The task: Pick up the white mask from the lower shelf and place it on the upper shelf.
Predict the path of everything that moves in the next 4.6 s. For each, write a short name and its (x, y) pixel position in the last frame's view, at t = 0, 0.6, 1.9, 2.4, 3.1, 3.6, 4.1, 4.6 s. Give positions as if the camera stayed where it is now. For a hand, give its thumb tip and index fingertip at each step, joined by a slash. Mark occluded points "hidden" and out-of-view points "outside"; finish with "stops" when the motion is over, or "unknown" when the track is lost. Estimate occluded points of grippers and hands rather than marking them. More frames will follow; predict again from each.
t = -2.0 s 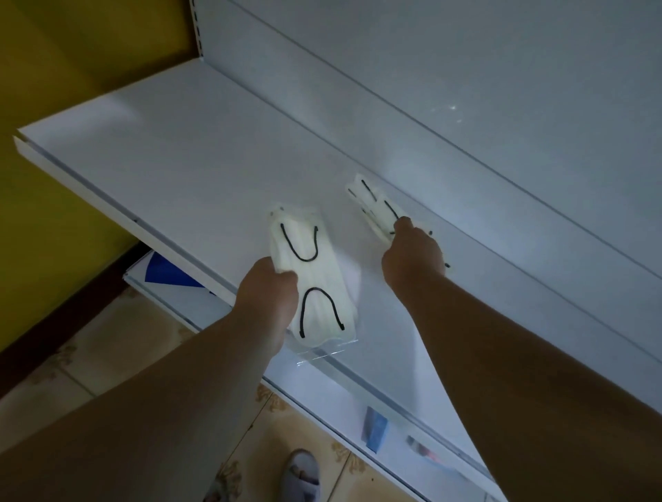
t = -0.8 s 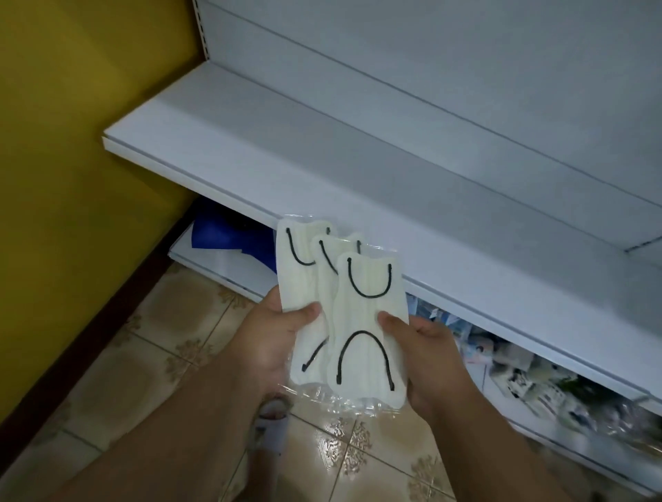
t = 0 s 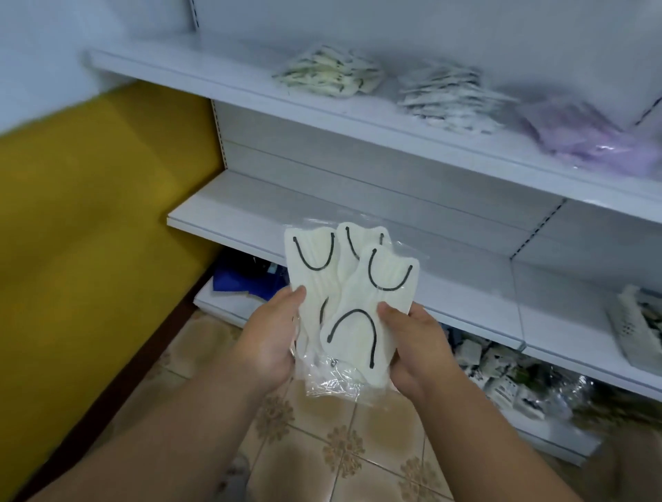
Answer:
stack of white masks with black loops: (350, 305) (253, 121) (327, 44) (326, 39) (318, 40) (307, 32) (292, 10) (208, 3)
left hand: (312, 287)/(322, 286) (228, 125)/(227, 111) (311, 26)/(305, 27) (321, 27)/(309, 51) (324, 34)/(323, 40) (309, 36)/(314, 27) (292, 15)/(294, 7) outside
right hand: (378, 306)/(372, 295) (278, 126)/(275, 115) (352, 32)/(361, 45) (334, 37)/(352, 45) (331, 26)/(341, 25) (318, 16)/(344, 7) (299, 9)/outside (220, 13)/(243, 1)

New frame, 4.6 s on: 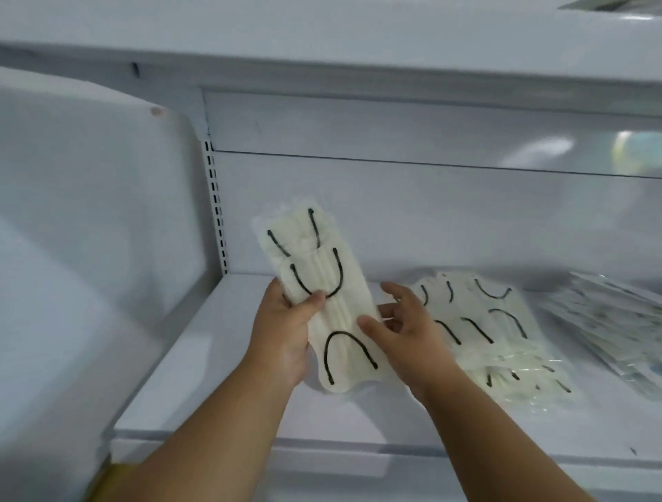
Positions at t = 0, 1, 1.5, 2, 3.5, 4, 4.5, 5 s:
stack of white masks with black loops: (323, 298) (310, 324) (306, 325) (305, 321) (297, 286) (289, 284) stops
stack of white masks with black loops: hidden hidden hidden hidden hidden hidden (436, 317) (456, 317)
left hand: (328, 293)/(320, 272) (256, 332)/(247, 294) (251, 322)/(246, 309) (238, 313)/(240, 314) (249, 275)/(255, 274) (320, 288)/(328, 286) (420, 329)/(410, 313) (460, 333)/(442, 319)
right hand: (358, 316)/(377, 286) (346, 335)/(353, 315) (351, 331)/(354, 309) (360, 320)/(362, 322) (343, 285)/(337, 285) (358, 283)/(360, 284) (435, 331)/(462, 295) (478, 305)/(480, 279)

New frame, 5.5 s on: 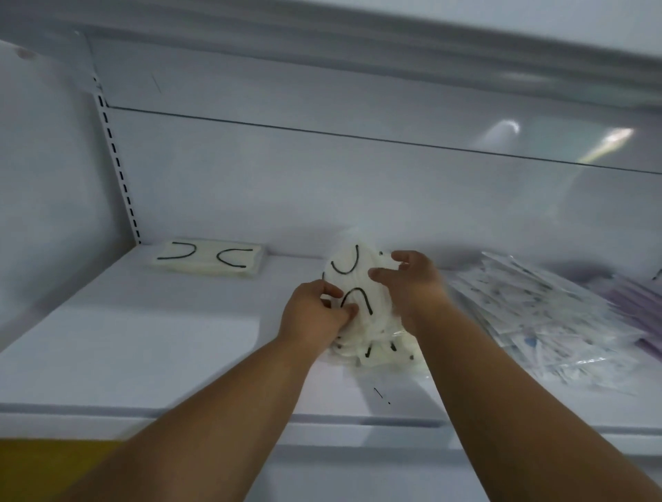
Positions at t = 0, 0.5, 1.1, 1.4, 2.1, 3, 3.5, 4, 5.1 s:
stack of white masks with black loops: (357, 290) (329, 261) (189, 275) (188, 251) (192, 259) (198, 300) (199, 294) (187, 294) (178, 284)
left hand: (357, 302)/(341, 296) (318, 266)/(316, 268) (185, 274)/(177, 248) (180, 255)/(166, 236) (139, 245)/(150, 229) (142, 296)/(141, 284) (131, 293)/(124, 290) (119, 287)/(125, 263) (189, 292)/(199, 281)
right hand: (368, 268)/(392, 252) (341, 276)/(356, 243) (207, 287)/(221, 259) (213, 275)/(212, 264) (237, 279)/(245, 261) (248, 307)/(247, 290) (265, 297)/(263, 300) (247, 293)/(251, 286) (251, 274)/(260, 269)

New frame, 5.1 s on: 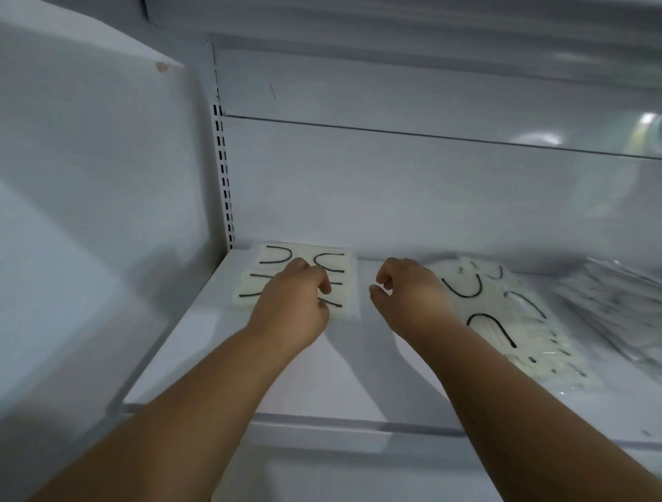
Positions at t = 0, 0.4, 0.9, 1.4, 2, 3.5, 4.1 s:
stack of white masks with black loops: hidden (473, 312) (469, 309) (457, 304) (423, 268) (324, 314) (324, 319)
left hand: (317, 300)/(325, 288) (464, 306)/(441, 297) (471, 296)/(449, 304) (446, 301)/(436, 289) (417, 276)/(397, 251) (254, 311)/(243, 325) (249, 311)/(245, 321)
right hand: (375, 282)/(380, 276) (471, 304)/(479, 292) (495, 296)/(489, 285) (497, 290)/(490, 276) (441, 279)/(446, 256) (398, 311)/(398, 315) (397, 316)/(398, 325)

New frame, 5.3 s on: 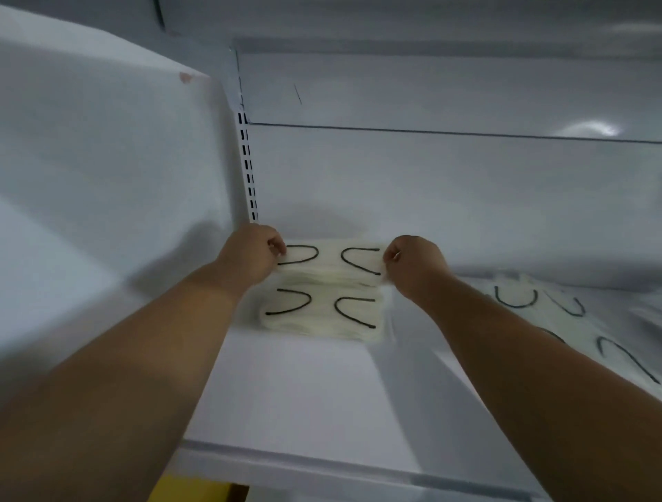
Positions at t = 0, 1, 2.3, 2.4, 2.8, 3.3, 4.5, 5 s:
stack of white masks with black loops: hidden hidden (568, 354) (577, 360) (586, 372) (577, 367) (413, 294) (362, 361)
left hand: (272, 248)/(281, 254) (312, 262)/(324, 262) (512, 317)/(491, 310) (512, 321)/(500, 317) (512, 329)/(459, 302) (529, 336)/(514, 319) (406, 290)/(393, 268) (293, 347)/(277, 310)
right hand: (401, 261)/(386, 264) (355, 264)/(353, 270) (553, 339)/(537, 327) (562, 346)/(539, 332) (587, 340)/(562, 325) (587, 335)/(561, 314) (454, 322)/(440, 298) (417, 350)/(431, 314)

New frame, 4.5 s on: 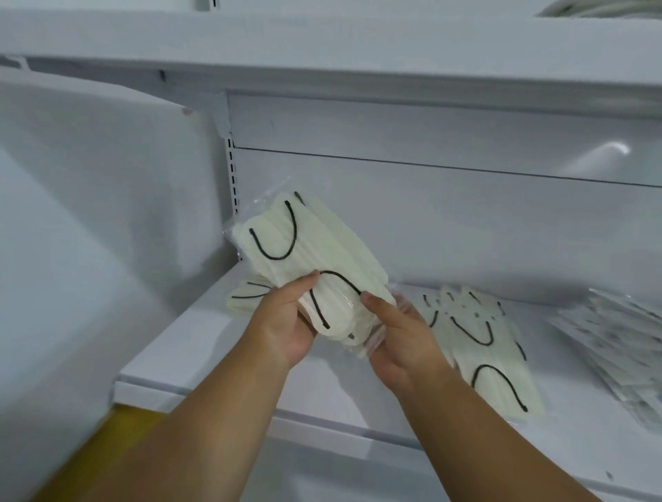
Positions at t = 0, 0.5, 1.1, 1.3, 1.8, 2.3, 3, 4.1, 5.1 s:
stack of white masks with black loops: (310, 269) (306, 323) (310, 329) (306, 328) (293, 300) (290, 300) (298, 301) (259, 292) (259, 292)
stack of white masks with black loops: (486, 360) (486, 360) (486, 360) (486, 360) (486, 360) (486, 360) (486, 360) (470, 358) (347, 275)
left hand: (322, 274)/(325, 261) (241, 318)/(234, 290) (243, 320)/(239, 299) (233, 318)/(234, 311) (227, 285)/(225, 273) (232, 279)/(237, 277) (259, 280)/(269, 280) (446, 331)/(434, 329) (349, 272)/(344, 252)
right hand: (358, 301)/(358, 286) (336, 327)/(354, 301) (323, 338)/(345, 316) (349, 334)/(341, 324) (342, 299)/(347, 288) (332, 289)/(325, 293) (318, 289)/(313, 287) (488, 332)/(478, 317) (389, 309)/(404, 294)

